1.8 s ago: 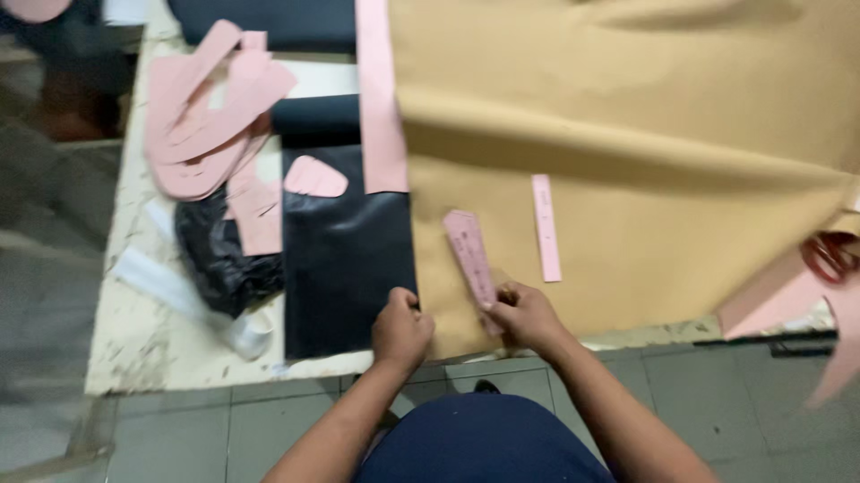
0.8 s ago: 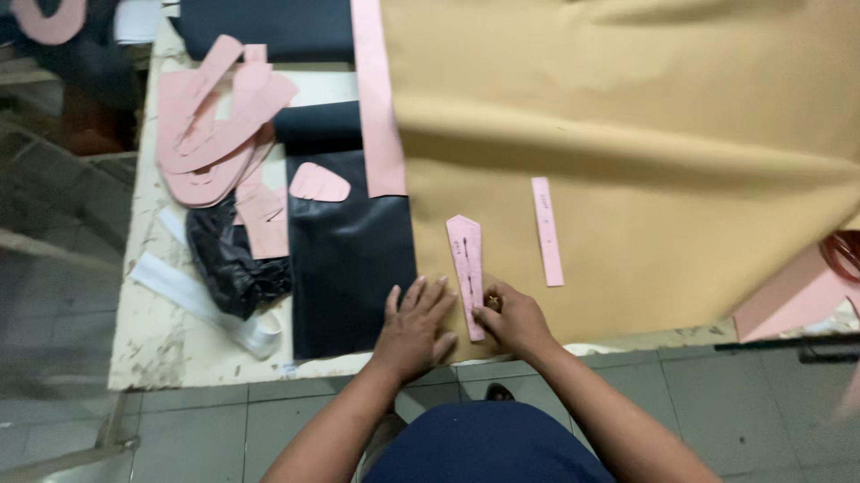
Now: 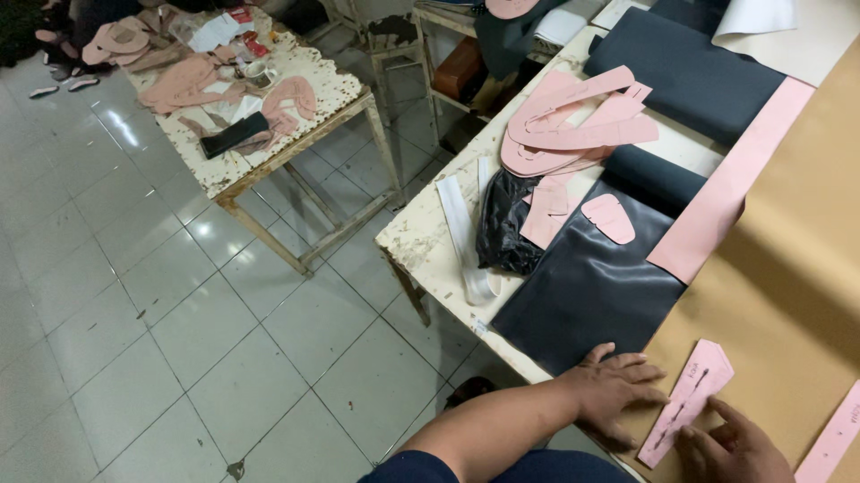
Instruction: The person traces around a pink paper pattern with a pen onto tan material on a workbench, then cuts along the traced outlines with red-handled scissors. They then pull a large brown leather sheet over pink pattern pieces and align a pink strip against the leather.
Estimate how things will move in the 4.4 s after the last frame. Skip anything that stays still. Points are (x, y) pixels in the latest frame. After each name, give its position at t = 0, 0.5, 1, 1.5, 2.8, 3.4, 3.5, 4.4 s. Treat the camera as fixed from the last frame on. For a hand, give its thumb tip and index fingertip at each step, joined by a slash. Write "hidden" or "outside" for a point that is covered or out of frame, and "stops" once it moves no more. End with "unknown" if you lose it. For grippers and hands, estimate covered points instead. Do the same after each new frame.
tapered pink paper pattern: (687, 400) (677, 400) (675, 403) (676, 412) stops
left hand: (635, 457)/(678, 399) (629, 455)/(668, 392) (642, 451)/(670, 387) (631, 445)/(659, 393) (623, 411)/(654, 400) (633, 441)/(659, 401) stops
right hand: (678, 424)/(706, 393) (697, 419)/(678, 396) (684, 425)/(718, 391) (668, 456)/(697, 424) (662, 452)/(693, 421) (663, 453)/(694, 420) (662, 453)/(694, 421) (658, 442)/(686, 423)

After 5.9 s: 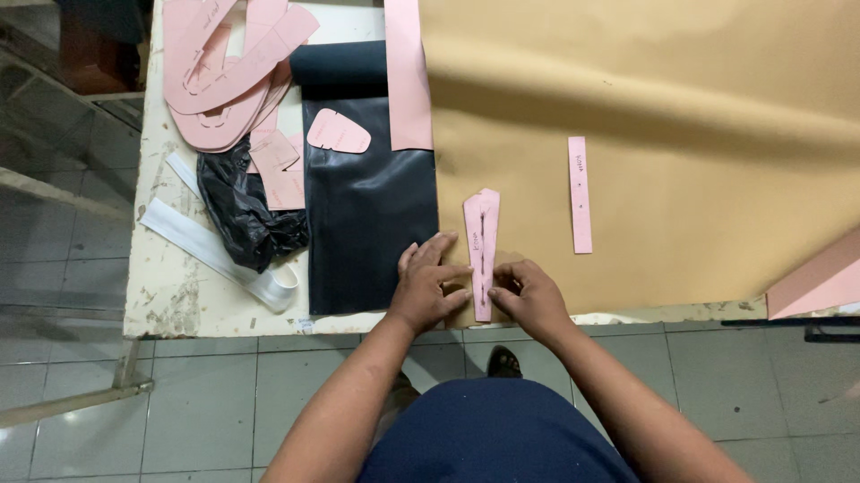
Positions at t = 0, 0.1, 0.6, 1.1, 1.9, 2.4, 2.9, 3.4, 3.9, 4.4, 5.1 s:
thin gold pen refill: hidden hidden hidden hidden hidden hidden (507, 254) (477, 226) hidden hidden hidden
left hand: (468, 296)/(471, 271) (468, 297)/(465, 268) (461, 285)/(468, 256) (469, 292)/(467, 253) (469, 291)/(468, 253) (469, 293)/(467, 251) (469, 293)/(474, 279) (486, 296)/(477, 254) (485, 297)/(477, 266) (481, 291)/(473, 255) (484, 284)/(484, 270)
right hand: (493, 292)/(498, 273) (493, 290)/(498, 271) (493, 285)/(498, 252) (491, 285)/(498, 250) (493, 284)/(497, 248) (490, 286)/(496, 250) (498, 260)/(497, 247) (475, 236)/(479, 234) (463, 253)/(469, 251) (465, 237)/(468, 235) (461, 205)/(464, 203)

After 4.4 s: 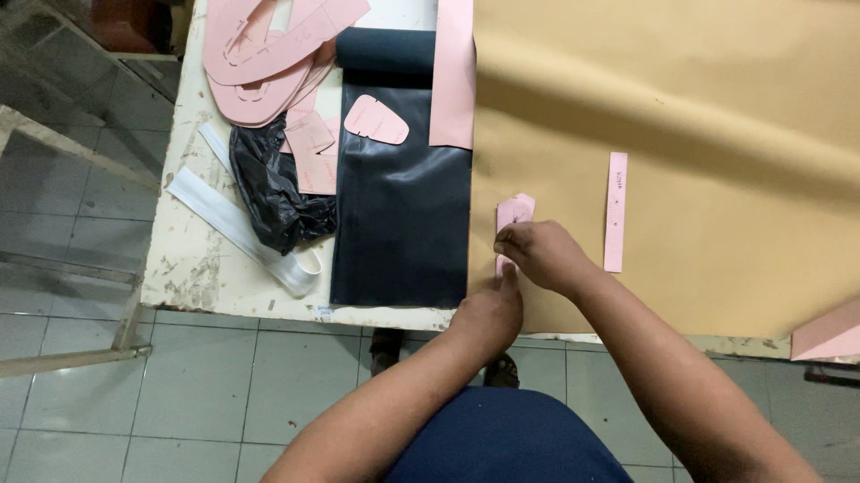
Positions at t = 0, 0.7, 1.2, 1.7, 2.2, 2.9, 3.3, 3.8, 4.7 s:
left hand: (506, 302)/(501, 263) (511, 296)/(512, 280) (498, 317)/(505, 269) (500, 283)/(506, 268) (495, 297)/(509, 265) (72, 197)/outside outside outside outside
right hand: (499, 246)/(501, 244) (498, 213)/(501, 210) (496, 212)/(502, 203) (496, 206)/(500, 198) (507, 191)/(515, 199) (164, 218)/(117, 186) outside outside outside

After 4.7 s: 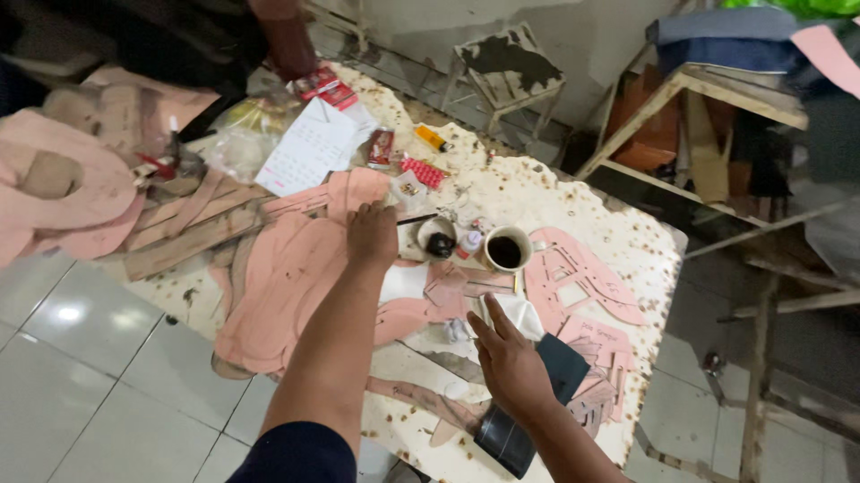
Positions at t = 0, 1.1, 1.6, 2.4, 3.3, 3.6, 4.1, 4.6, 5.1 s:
black pen: (415, 219) outside outside outside outside outside outside outside outside
left hand: (394, 211)/(399, 203) outside outside outside outside outside outside outside outside
right hand: (478, 346)/(469, 314) outside outside outside outside outside outside outside outside

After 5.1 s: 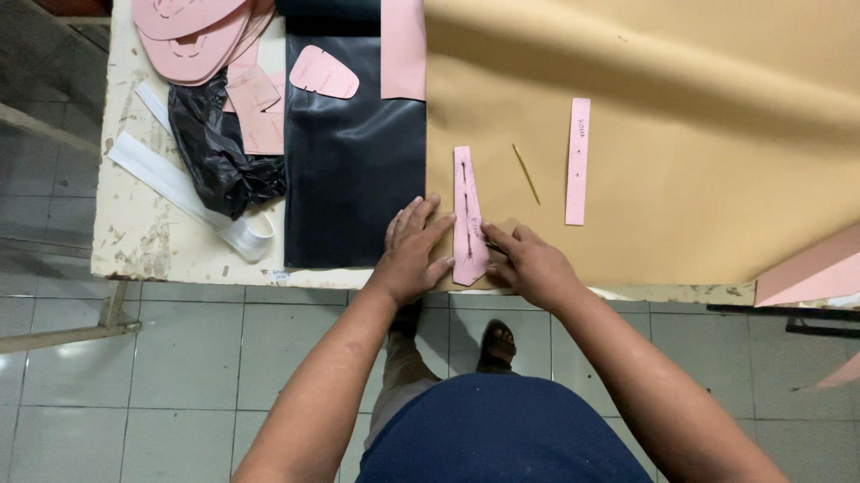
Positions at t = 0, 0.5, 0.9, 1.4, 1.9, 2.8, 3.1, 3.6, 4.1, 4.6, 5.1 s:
tapered pink paper pattern: (468, 219) (468, 219) (467, 219) (467, 220) (486, 211) (467, 219) (468, 219) (468, 221) (467, 220) (462, 210) (462, 210)
black pen: (496, 247) (494, 246) (493, 246) (495, 254) (483, 248) (497, 236) (497, 236) (496, 237) (496, 238) (499, 218) (452, 242)
left hand: (450, 263)/(452, 219) (451, 263)/(453, 219) (451, 265)/(452, 220) (454, 266)/(452, 221) (450, 264)/(444, 215) (453, 266)/(454, 225) (452, 266)/(453, 223) (451, 265)/(453, 224) (452, 263)/(454, 224) (481, 264)/(474, 234) (508, 288)/(509, 269)
right hand: (492, 269)/(483, 224) (490, 271)/(484, 226) (491, 272)/(484, 227) (489, 269)/(492, 232) (473, 262)/(498, 220) (494, 260)/(483, 219) (494, 261)/(484, 218) (493, 262)/(482, 220) (494, 261)/(484, 221) (490, 223)/(490, 211) (443, 248)/(451, 248)

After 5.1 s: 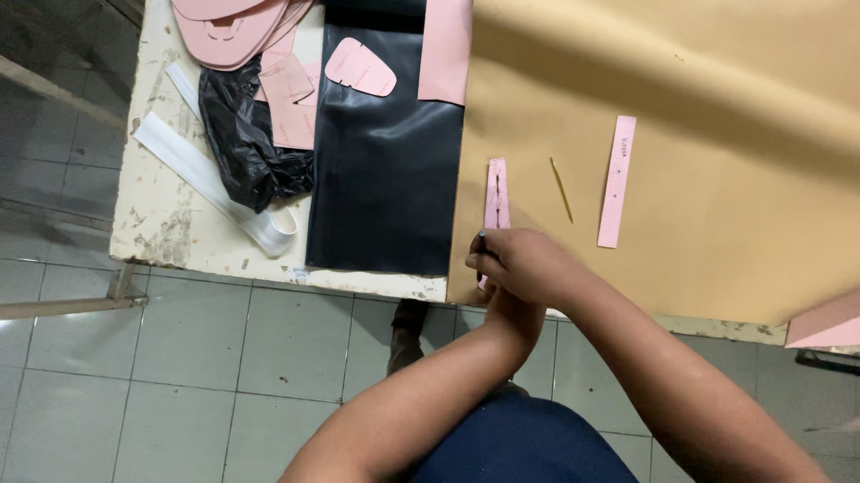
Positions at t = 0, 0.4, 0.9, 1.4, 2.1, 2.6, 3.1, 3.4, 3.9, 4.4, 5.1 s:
black pen: (481, 255) (481, 259) (489, 192) (498, 145) (516, 142) (533, 202) (551, 303) (551, 307) (534, 317) (532, 275) (521, 284)
left hand: (528, 302)/(530, 283) (527, 304)/(528, 281) (520, 270)/(513, 232) (510, 224)/(493, 207) (497, 244)/(499, 208) (494, 273)/(498, 202) (497, 279)/(492, 212) (497, 277)/(490, 213) (494, 266)/(491, 214) (487, 253)/(492, 212) (488, 252)/(491, 213)
right hand: (471, 261)/(479, 261) (473, 265)/(479, 264) (480, 199)/(487, 198) (489, 153)/(493, 153) (506, 146)/(512, 143) (525, 204)/(530, 197) (543, 308)/(543, 298) (542, 312)/(544, 303) (517, 318)/(521, 311) (520, 279)/(523, 268) (509, 288)/(512, 278)

